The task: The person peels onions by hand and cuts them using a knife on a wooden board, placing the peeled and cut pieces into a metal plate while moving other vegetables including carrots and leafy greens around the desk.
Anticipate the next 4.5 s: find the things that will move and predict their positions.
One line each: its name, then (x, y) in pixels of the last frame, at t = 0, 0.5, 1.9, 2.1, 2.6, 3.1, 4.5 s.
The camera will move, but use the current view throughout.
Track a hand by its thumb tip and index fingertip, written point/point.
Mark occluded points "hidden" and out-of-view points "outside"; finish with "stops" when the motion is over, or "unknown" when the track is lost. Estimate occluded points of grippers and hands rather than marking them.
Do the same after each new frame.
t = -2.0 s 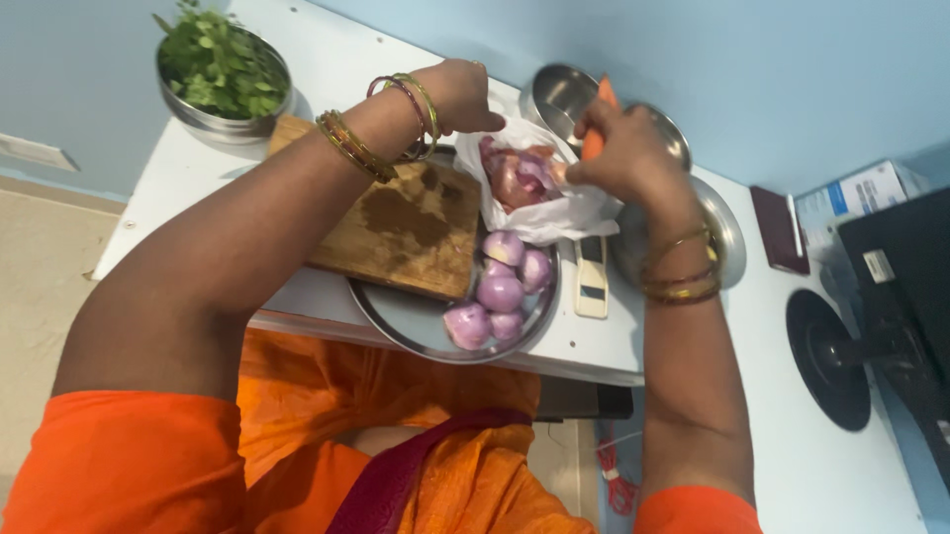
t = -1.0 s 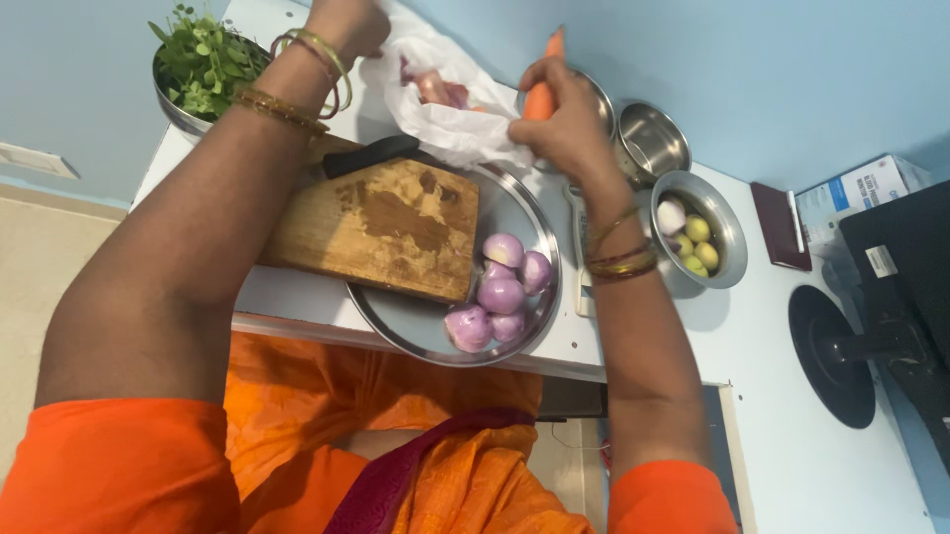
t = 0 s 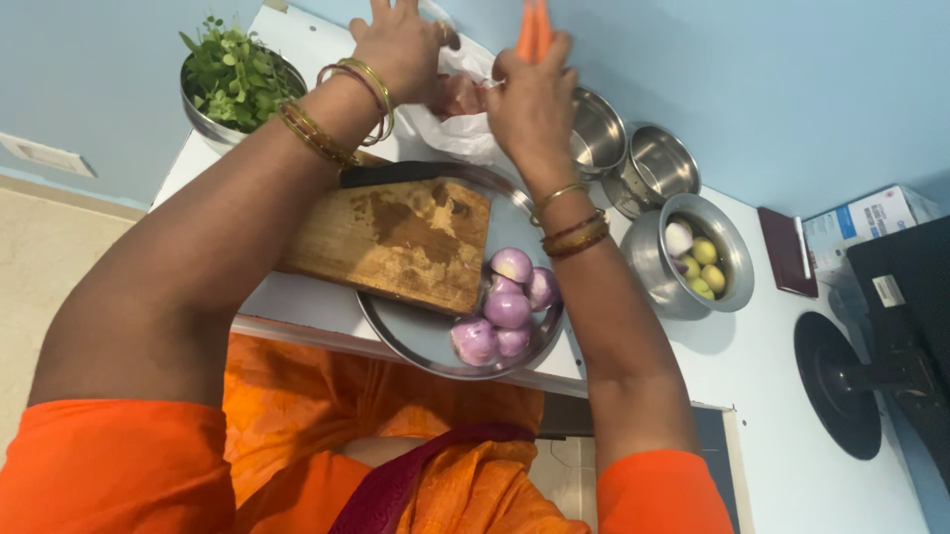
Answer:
white plastic bag of onion peels: (457, 101) (432, 97) (470, 101) (466, 97) (396, 91) stops
pair of carrots: (534, 33) (498, 48) (514, 170) (504, 167) (509, 167) (512, 167) (490, 146)
left hand: (451, 103)/(449, 47) (392, 138)/(364, 65) (458, 157)/(452, 85) (452, 156)/(460, 94) (446, 163)/(453, 106) (455, 194)/(466, 146) (409, 287)/(431, 226)
right hand: (488, 91)/(501, 78) (481, 119)/(479, 78) (517, 206)/(497, 167) (508, 202)/(489, 154) (523, 199)/(534, 173) (526, 203)/(543, 162) (505, 163)/(497, 158)

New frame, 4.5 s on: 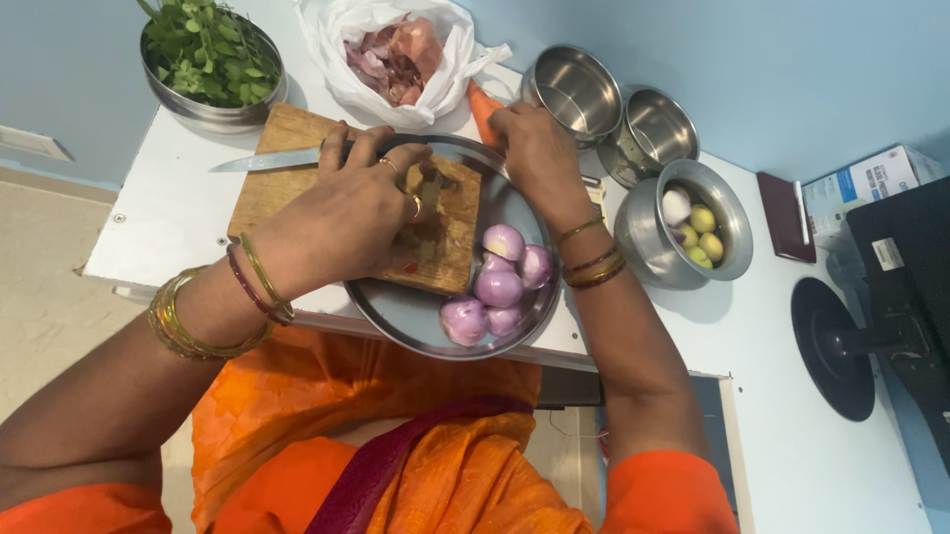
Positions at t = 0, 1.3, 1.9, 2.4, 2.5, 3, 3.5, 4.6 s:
left hand: (407, 266)/(428, 201) (405, 269)/(415, 214) (404, 265)/(428, 205) (400, 264)/(424, 210) (401, 265)/(427, 208) (408, 252)/(413, 206) (364, 210)/(379, 172) (365, 226)/(375, 195)
right hand: (503, 134)/(495, 128) (503, 142)/(491, 128) (546, 108)/(535, 80) (529, 106)/(521, 69) (494, 119)/(488, 100) (500, 129)/(468, 108) (482, 102)/(463, 73) (514, 130)/(476, 101)

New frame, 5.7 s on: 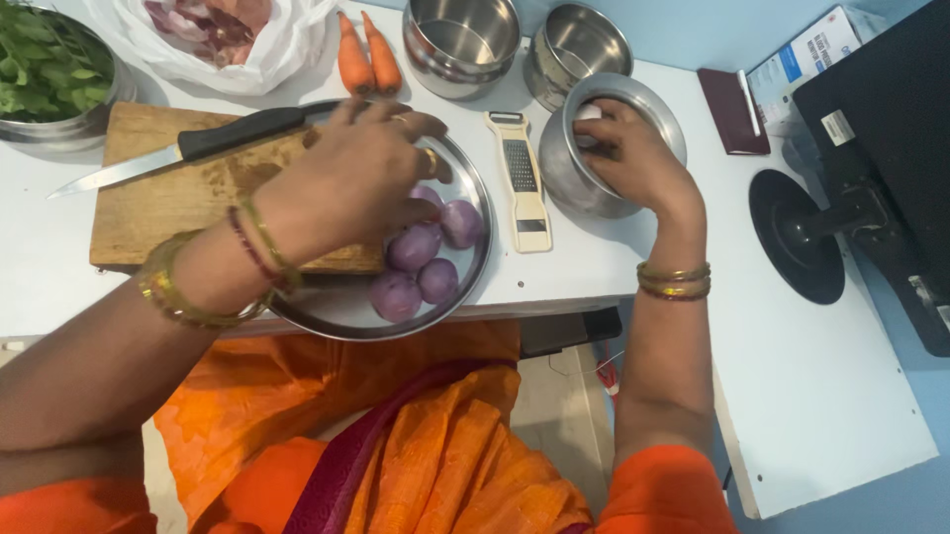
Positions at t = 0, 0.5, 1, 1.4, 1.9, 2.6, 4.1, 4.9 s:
metal pot of lemons and vegetables: (612, 145) (615, 146) (626, 141) (626, 138) (588, 157) (573, 173) stops
cream handheld grater: (520, 181) (520, 181) (538, 182) (720, 256) (669, 198) (646, 231) stops
left hand: (432, 220)/(441, 185) (507, 183)/(519, 154) (590, 123)/(569, 101) (574, 116)/(589, 99) (531, 133)/(535, 106) (543, 167)/(558, 147) (562, 155)/(593, 129) (574, 155)/(576, 145)
right hand: (585, 160)/(575, 126) (637, 133)/(635, 124) (517, 221)/(545, 196) (705, 307)/(734, 298) (652, 209)/(671, 205) (599, 164)/(574, 143) (614, 126)/(598, 123) (579, 174)/(594, 141)

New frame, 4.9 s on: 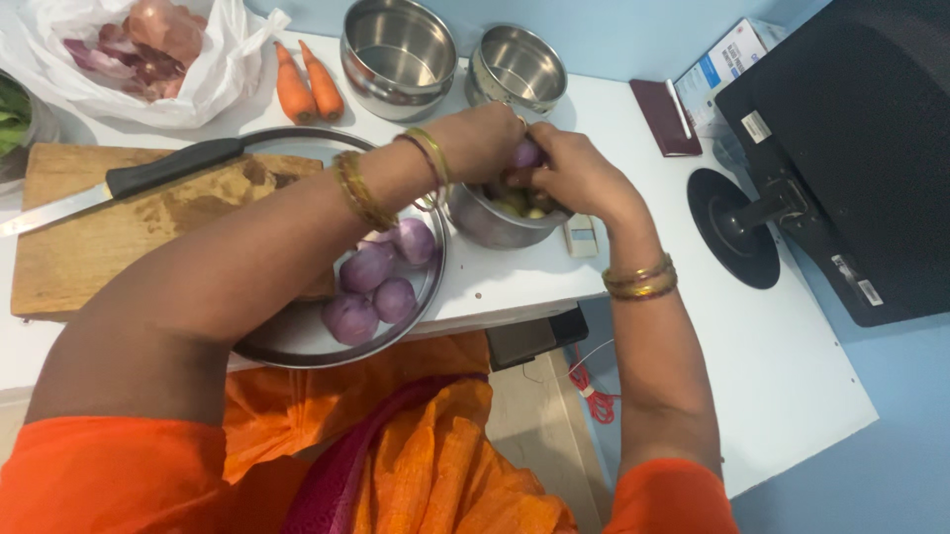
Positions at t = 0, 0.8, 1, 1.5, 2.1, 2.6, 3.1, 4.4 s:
peeled purple onion: (525, 153) (546, 135) (543, 140) (540, 149) (544, 146) (518, 122) (522, 151) (531, 137)
left hand: (509, 166)/(510, 157) (533, 132)/(553, 119) (530, 134)/(546, 113) (536, 132)/(556, 124) (539, 141)/(561, 128) (511, 134)/(536, 110) (522, 167)/(537, 149) (522, 129)/(552, 122)
right hand: (516, 184)/(526, 151) (528, 142)/(532, 121) (544, 136)/(541, 119) (546, 135)/(545, 138) (580, 107)/(559, 129) (493, 168)/(496, 160) (530, 122)/(522, 108) (534, 148)/(540, 117)

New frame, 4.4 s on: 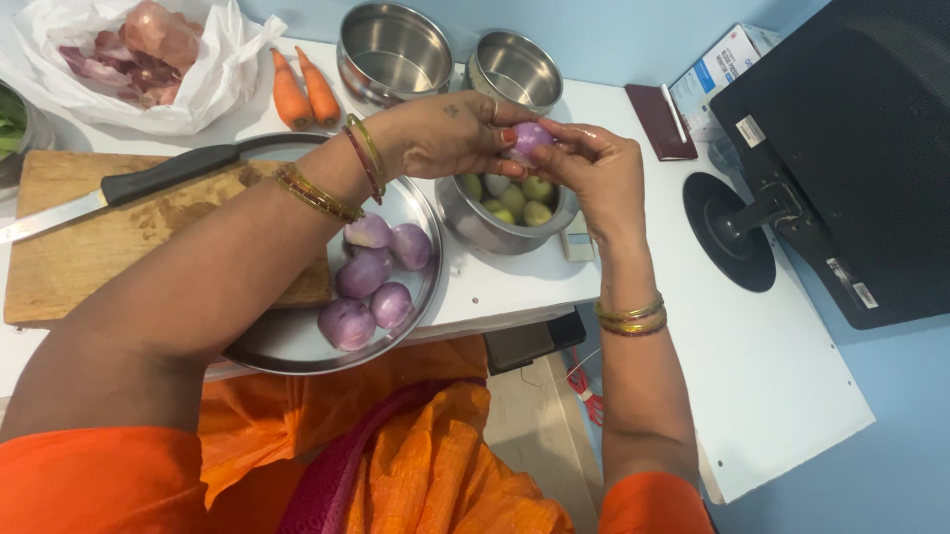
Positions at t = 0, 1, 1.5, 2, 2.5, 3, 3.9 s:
peeled purple onion: (530, 144) (520, 163) (517, 171) (512, 160) (519, 162) (506, 170) (526, 148)
left hand: (521, 137)/(551, 130) (499, 172)/(496, 166) (504, 173)/(502, 161) (512, 181)/(504, 165) (502, 178)/(503, 159) (497, 161)/(495, 150) (518, 162)/(530, 117)
right hand: (533, 155)/(539, 125) (504, 194)/(501, 167) (532, 189)/(521, 161) (520, 181)/(513, 150) (540, 152)/(522, 141) (517, 186)/(510, 163) (543, 142)/(527, 140)

